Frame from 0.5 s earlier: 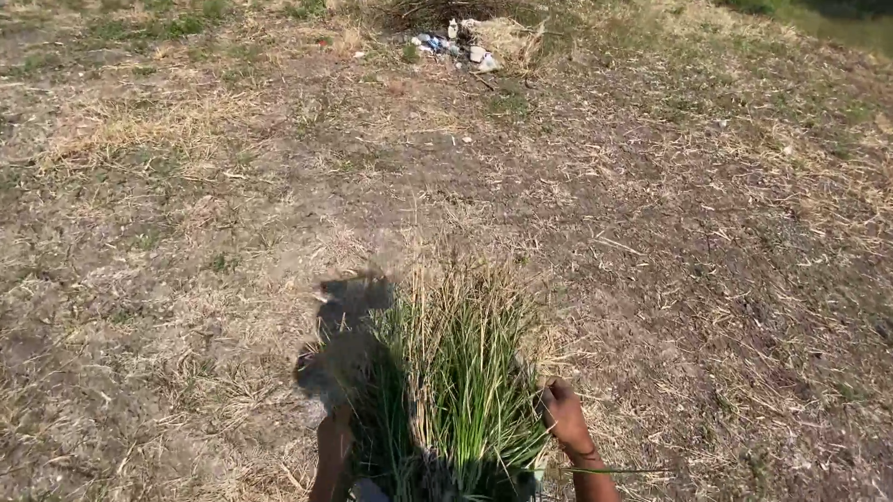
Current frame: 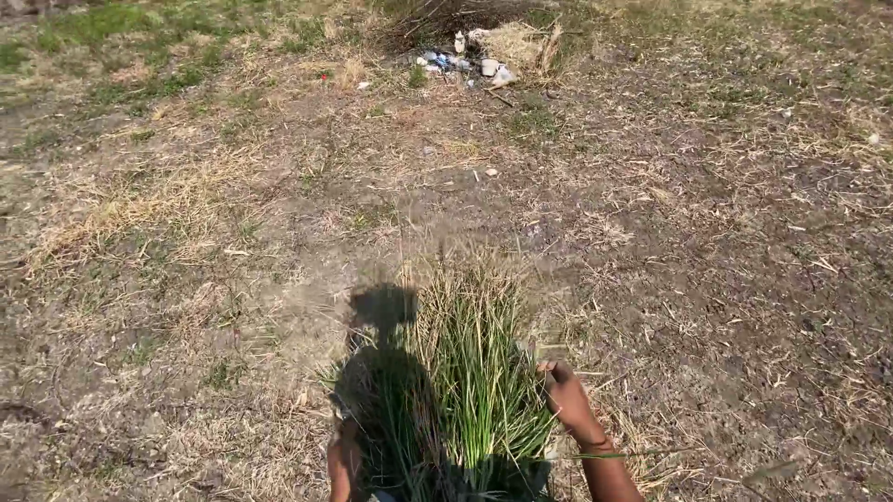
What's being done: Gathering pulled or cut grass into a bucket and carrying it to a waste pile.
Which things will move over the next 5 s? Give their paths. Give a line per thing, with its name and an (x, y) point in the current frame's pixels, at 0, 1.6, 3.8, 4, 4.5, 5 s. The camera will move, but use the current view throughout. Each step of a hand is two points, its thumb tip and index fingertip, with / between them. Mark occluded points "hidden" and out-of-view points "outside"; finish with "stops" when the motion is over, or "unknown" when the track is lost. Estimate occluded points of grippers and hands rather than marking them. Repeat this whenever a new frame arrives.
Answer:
bucket full of green grass: (446, 397) (450, 487) (430, 272) (438, 290) (515, 287) (483, 303)
left hand: (344, 412)/(351, 413) outside (364, 311)/(370, 321) (363, 311)/(368, 324) (449, 277)/(451, 277) (412, 302)/(418, 318)
right hand: (545, 371)/(543, 369) (559, 472)/(566, 454) (487, 234)/(487, 232) (494, 250)/(497, 240) (585, 291)/(591, 294) (552, 290)/(553, 287)

